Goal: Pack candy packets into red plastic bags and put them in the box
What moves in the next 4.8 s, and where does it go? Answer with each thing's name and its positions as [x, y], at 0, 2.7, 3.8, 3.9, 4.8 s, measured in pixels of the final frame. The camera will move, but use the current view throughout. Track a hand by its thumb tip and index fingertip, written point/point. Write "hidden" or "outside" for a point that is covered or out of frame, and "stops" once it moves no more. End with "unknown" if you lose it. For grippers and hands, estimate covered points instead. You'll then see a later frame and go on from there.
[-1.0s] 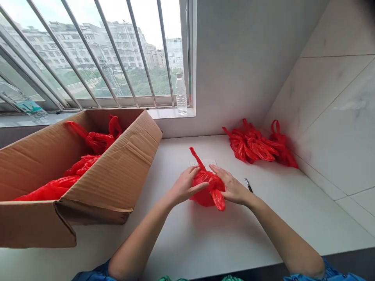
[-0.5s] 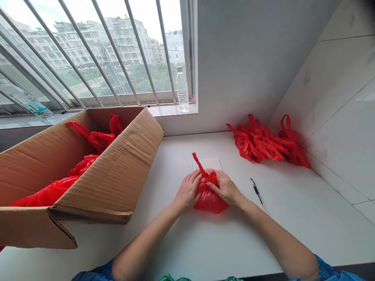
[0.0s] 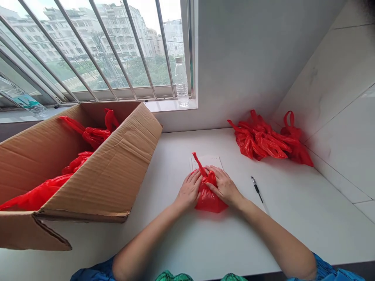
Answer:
knotted red plastic bag: [209, 194] [34, 198] stops
untied red plastic bag with candy: [244, 140] [249, 144] [206, 186] [206, 185] [207, 182]
left hand: [199, 189]/[206, 175] [128, 206]/[134, 206] [198, 180]/[201, 178] [199, 179]/[202, 175] [200, 181]/[202, 173]
right hand: [207, 183]/[204, 169] [238, 144]/[243, 140] [213, 180]/[213, 175] [212, 180]/[211, 176] [215, 181]/[215, 175]

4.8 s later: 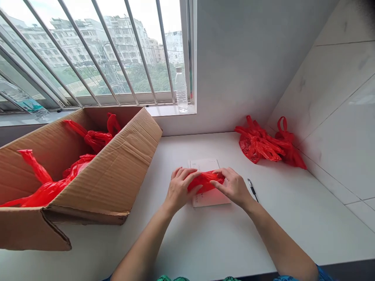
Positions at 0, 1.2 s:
untied red plastic bag with candy: [205, 181] [198, 189]
left hand: [198, 182]/[201, 174] [186, 175]/[188, 187]
right hand: [212, 181]/[213, 176] [203, 194]/[206, 187]

